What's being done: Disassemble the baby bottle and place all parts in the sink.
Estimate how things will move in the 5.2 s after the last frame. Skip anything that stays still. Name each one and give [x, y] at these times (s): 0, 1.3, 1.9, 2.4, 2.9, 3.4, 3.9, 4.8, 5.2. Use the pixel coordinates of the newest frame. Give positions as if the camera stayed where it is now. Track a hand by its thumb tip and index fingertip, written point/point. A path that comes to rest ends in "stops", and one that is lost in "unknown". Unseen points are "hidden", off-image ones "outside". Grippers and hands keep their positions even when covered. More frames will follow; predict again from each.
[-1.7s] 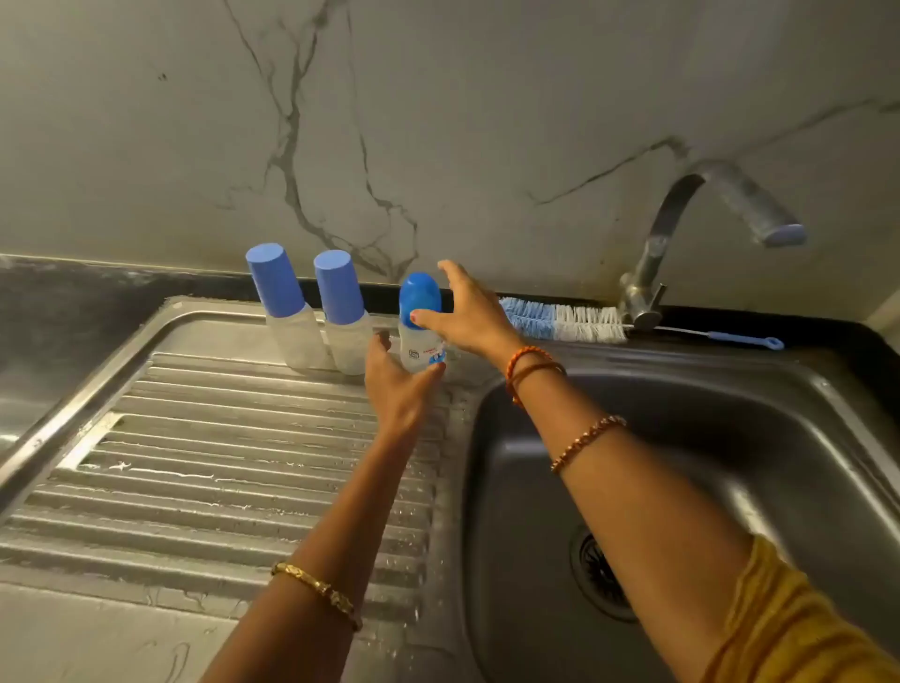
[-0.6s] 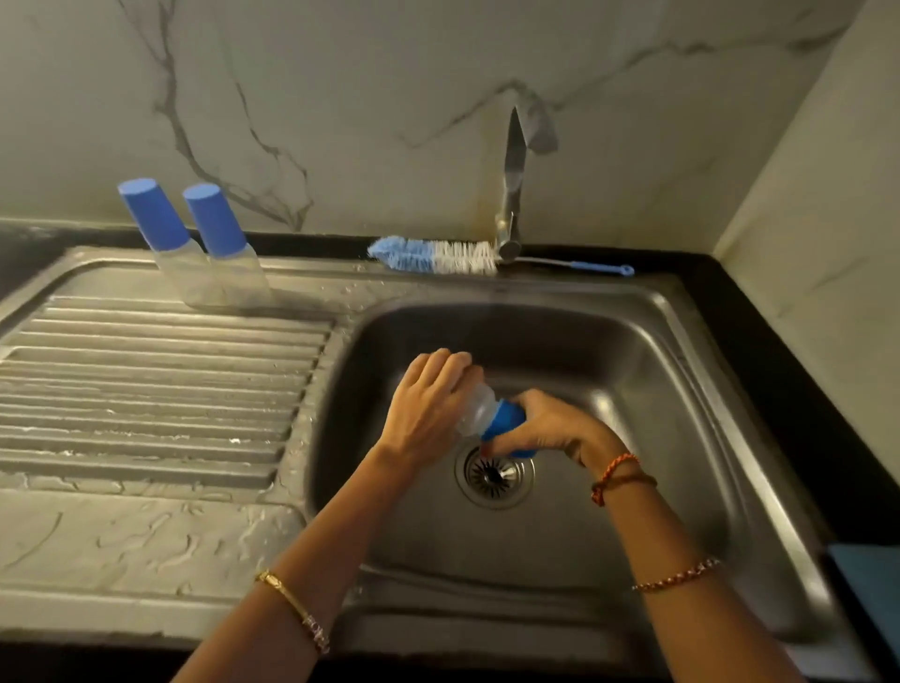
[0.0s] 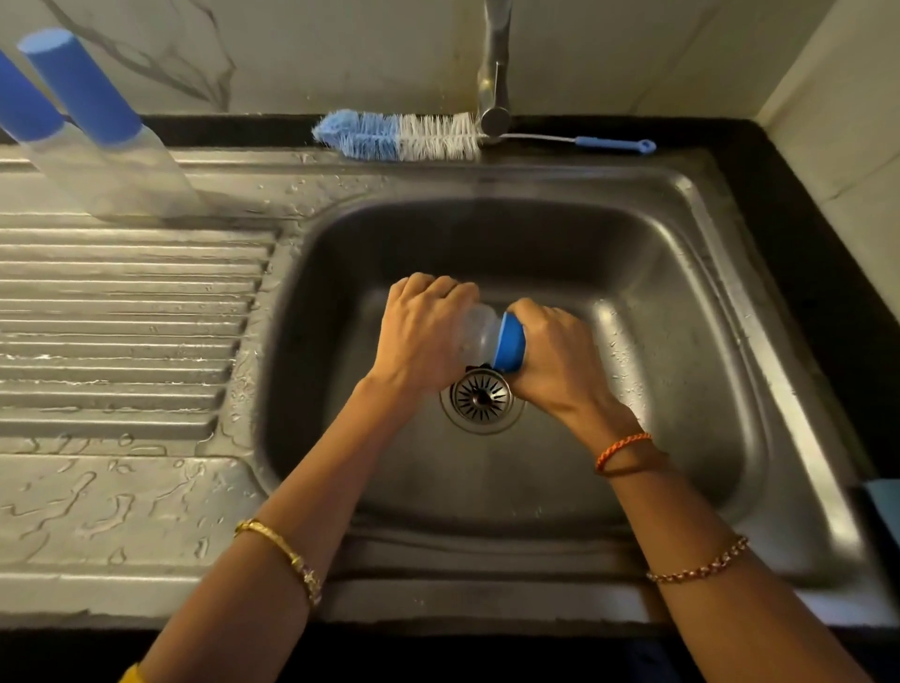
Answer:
clear baby bottle body: [467, 335] [465, 351] [495, 354] [464, 371] [461, 343] [469, 341] [422, 350] [400, 389] [400, 389]
blue dome bottle cap: [512, 342] [562, 434] [472, 453] stops
light blue screw ring: hidden [502, 355] [527, 359] [503, 365] [506, 347] [517, 350] [544, 312] [515, 301] [508, 285]
clear silicone nipple: hidden [531, 363] hidden hidden hidden hidden hidden [519, 330] [515, 313]
left hand: [461, 359]/[467, 310] [467, 359]/[473, 308] [485, 348]/[504, 315] [456, 414]/[462, 356] [464, 363]/[463, 304] [470, 359]/[474, 299] [435, 386]/[410, 336] [498, 304]/[498, 270] [506, 290]/[507, 264]
right hand: [499, 363]/[505, 316] [547, 434]/[559, 376] [492, 405]/[492, 386] [504, 379]/[479, 318] [488, 345]/[495, 338] [508, 311]/[501, 350] [523, 307]/[537, 284] [528, 287]/[512, 294] [526, 301]/[518, 271]

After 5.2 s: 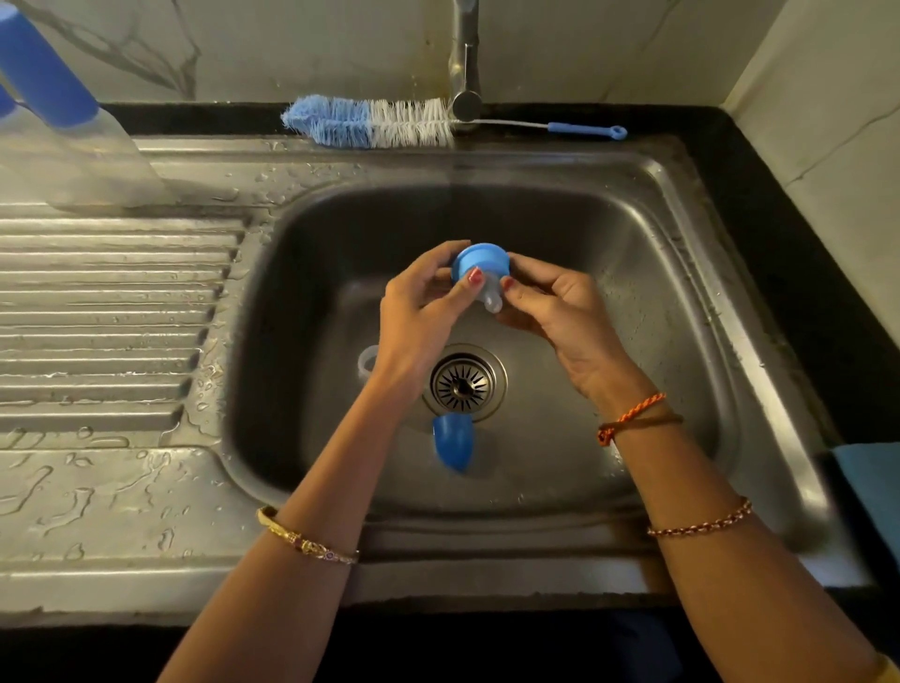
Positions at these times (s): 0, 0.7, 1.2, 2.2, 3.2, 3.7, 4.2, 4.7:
light blue screw ring: [481, 265] [484, 274] [470, 281] [497, 289] [561, 377] [563, 416] stops
clear silicone nipple: [489, 293] [483, 297] [483, 293] hidden hidden [522, 442] [516, 459] [516, 459]
left hand: [479, 269]/[479, 244] [474, 278]/[476, 256] [475, 279]/[472, 259] [470, 280]/[484, 256] [529, 383]/[529, 375] [528, 420]/[517, 407] [533, 434]/[517, 419] [450, 342]/[438, 317]
right hand: [499, 280]/[492, 252] [477, 278]/[480, 272] [490, 280]/[469, 264] [490, 289]/[490, 264] [553, 376]/[572, 366] [551, 411]/[576, 384] [561, 401]/[573, 379] [540, 329]/[555, 279]

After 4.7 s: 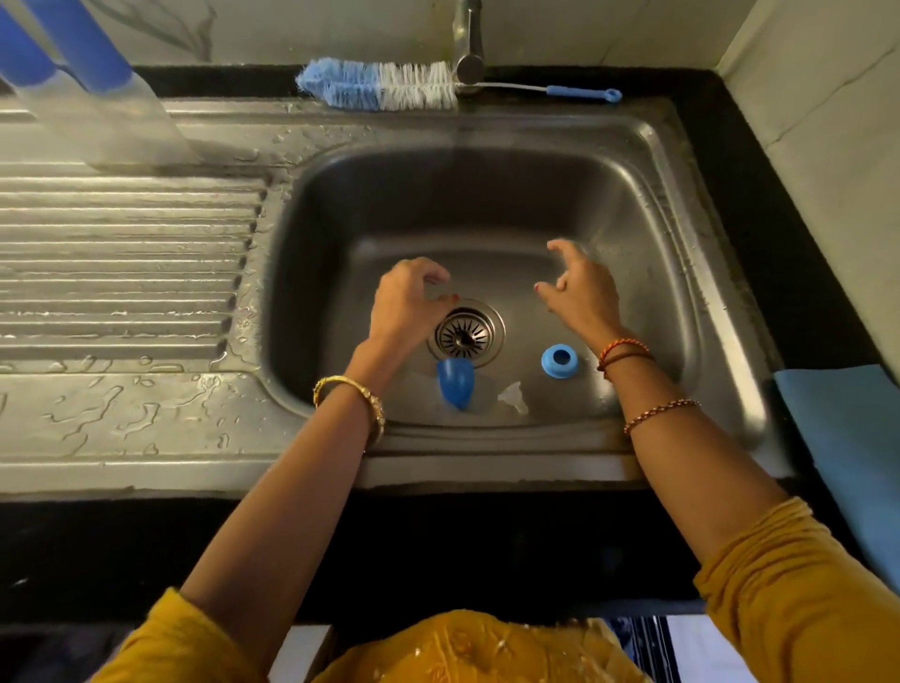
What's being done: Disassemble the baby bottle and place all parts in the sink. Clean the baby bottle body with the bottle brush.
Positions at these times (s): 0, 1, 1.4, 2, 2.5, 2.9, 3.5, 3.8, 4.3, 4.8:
clear baby bottle body: [387, 329] [396, 332] [401, 306] [316, 174] [244, 132] [300, 155] [289, 103] [295, 141] [274, 101] [261, 131]
blue and white bottle brush: [436, 86] [435, 87] [437, 98] [456, 141] [435, 187] [404, 199] [416, 180] [431, 190] [398, 203] [394, 168]
left hand: [454, 291]/[443, 269] [407, 350]/[394, 302] [418, 315]/[392, 277] [356, 204]/[310, 153] [275, 157]/[222, 91] [303, 187]/[280, 112] [260, 78]/[223, 75] [272, 115]/[246, 130] [251, 57]/[254, 70] [238, 55]/[234, 103]
right hand: [535, 281]/[550, 235] [554, 110]/[559, 71] [578, 137]/[559, 121] [587, 230]/[577, 234] [587, 240]/[573, 248] [546, 251]/[538, 258] [539, 268]/[539, 271] [581, 261]/[601, 257] [541, 286]/[559, 332] [568, 222]/[574, 268]

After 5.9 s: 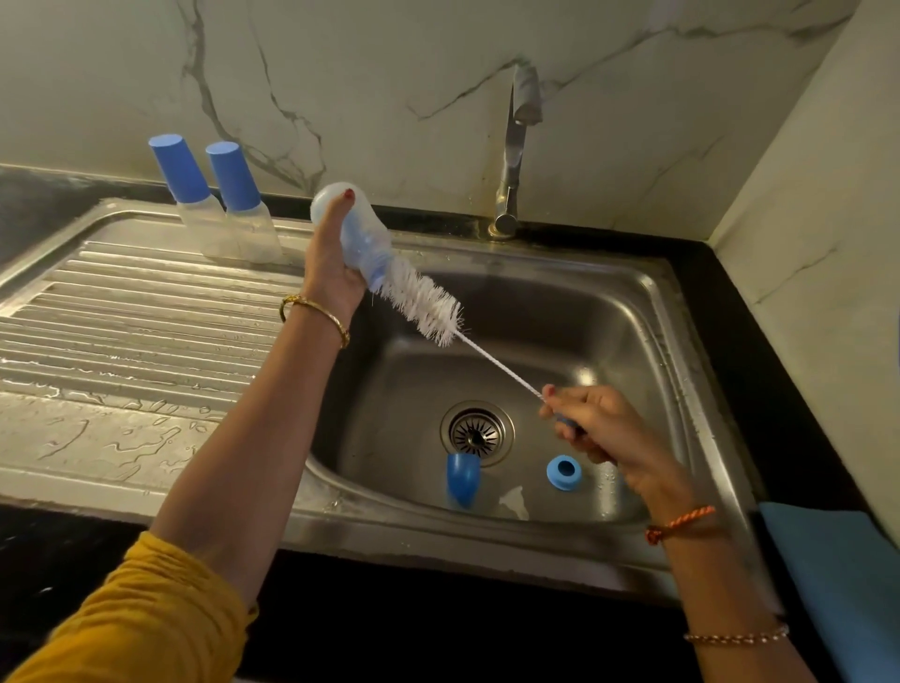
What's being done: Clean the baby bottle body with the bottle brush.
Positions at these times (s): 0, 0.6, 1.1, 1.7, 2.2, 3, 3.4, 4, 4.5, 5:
clear baby bottle body: [354, 232] [351, 224] [352, 212] [340, 228] [356, 218] [341, 244] [409, 318] [398, 322] [427, 323] [397, 327]
blue and white bottle brush: [436, 315] [442, 309] [447, 305] [432, 314] [454, 306] [495, 308] [461, 307] [448, 316] [442, 274] [448, 320]
left hand: [352, 194]/[351, 213] [363, 190]/[357, 207] [366, 182]/[365, 199] [350, 207]/[352, 209] [364, 205]/[359, 203] [335, 211]/[321, 238] [425, 322]/[392, 300] [411, 329]/[378, 307] [427, 321]/[411, 310] [395, 313]/[379, 307]
right hand: [537, 390]/[540, 421] [534, 389]/[536, 415] [526, 395]/[527, 423] [521, 381]/[520, 406] [526, 394]/[539, 421] [568, 401]/[565, 426] [509, 402]/[497, 422] [498, 402]/[483, 424] [486, 364]/[468, 379] [502, 406]/[489, 427]

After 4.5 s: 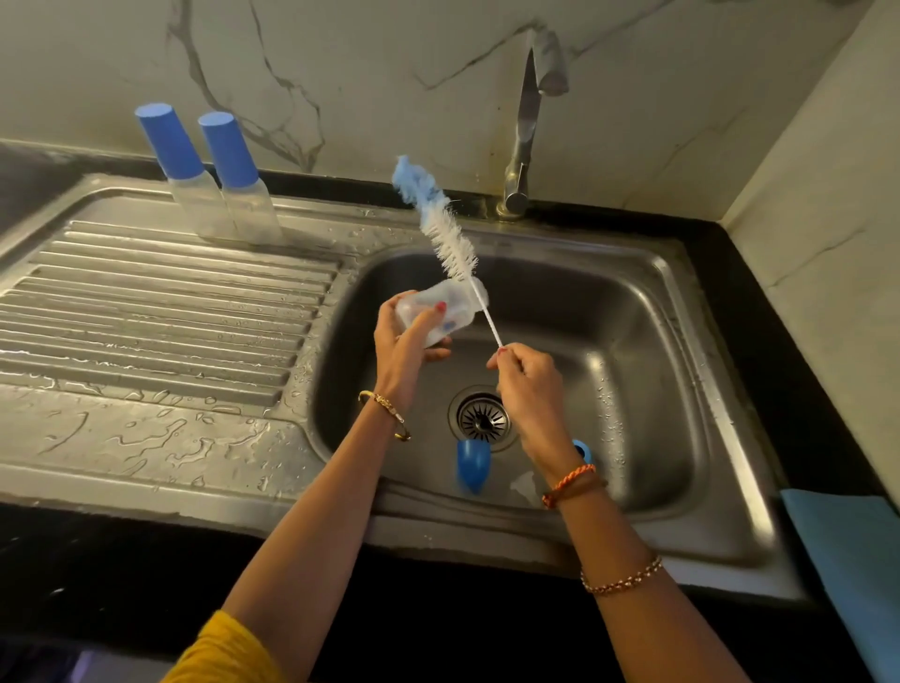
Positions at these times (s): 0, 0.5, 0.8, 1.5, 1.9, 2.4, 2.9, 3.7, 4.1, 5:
clear baby bottle body: [440, 308] [408, 313] [421, 309] [425, 320] [425, 320] [420, 322] [422, 319] [423, 323] [435, 332] [437, 329]
blue and white bottle brush: [458, 258] [464, 306] [462, 285] [468, 290] [471, 290] [461, 303] [469, 296] [465, 303] [469, 302] [527, 274]
left hand: [441, 307]/[423, 295] [407, 298]/[390, 292] [438, 314]/[406, 290] [448, 322]/[416, 303] [413, 302]/[408, 307] [438, 322]/[405, 304] [414, 304]/[403, 308] [415, 308]/[408, 310] [429, 312]/[424, 313] [446, 324]/[426, 318]
right hand: [503, 351]/[486, 367] [520, 394]/[507, 416] [509, 379]/[494, 399] [519, 374]/[506, 395] [523, 378]/[508, 399] [520, 383]/[503, 400] [526, 380]/[508, 397] [516, 385]/[502, 404] [519, 386]/[504, 405] [558, 370]/[540, 381]

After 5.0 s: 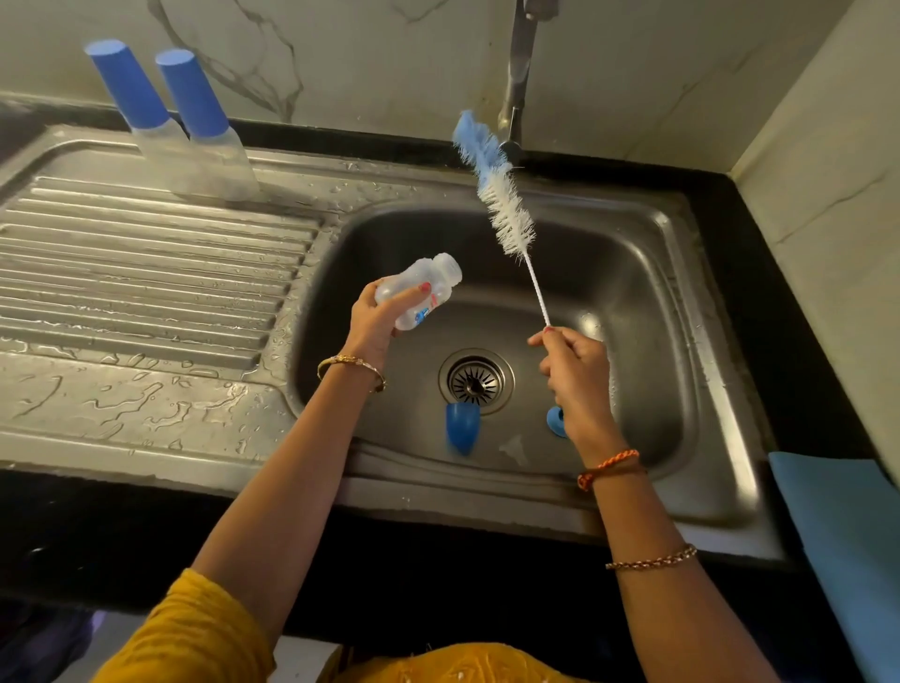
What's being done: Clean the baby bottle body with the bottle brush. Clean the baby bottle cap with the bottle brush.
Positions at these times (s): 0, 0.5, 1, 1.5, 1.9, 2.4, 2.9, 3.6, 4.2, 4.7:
clear baby bottle body: [419, 290] [414, 349] [413, 377] [435, 411] stops
light blue screw ring: [555, 421] [555, 421] [555, 421] [555, 421] [555, 421] [567, 425] [458, 307] [326, 218] [311, 195] [314, 170]
blue and white bottle brush: [515, 230] [495, 273] [490, 289] [499, 295] [538, 297] [564, 297] [538, 276] [444, 287] [443, 240] [439, 239]
left hand: [430, 284]/[411, 279] [426, 366]/[395, 347] [419, 409]/[391, 375] [441, 385]/[409, 332] [563, 412]/[559, 382] [562, 432]/[575, 410] [463, 313]/[452, 294] [306, 203]/[328, 207] [298, 168]/[304, 162] [294, 138]/[308, 144]
right hand: [546, 332]/[527, 344] [557, 342]/[542, 357] [555, 342]/[543, 358] [564, 355]/[553, 366] [625, 352]/[608, 354] [643, 360]/[628, 360] [621, 346]/[620, 357] [572, 331]/[575, 337] [550, 286]/[556, 306] [534, 285]/[535, 298]

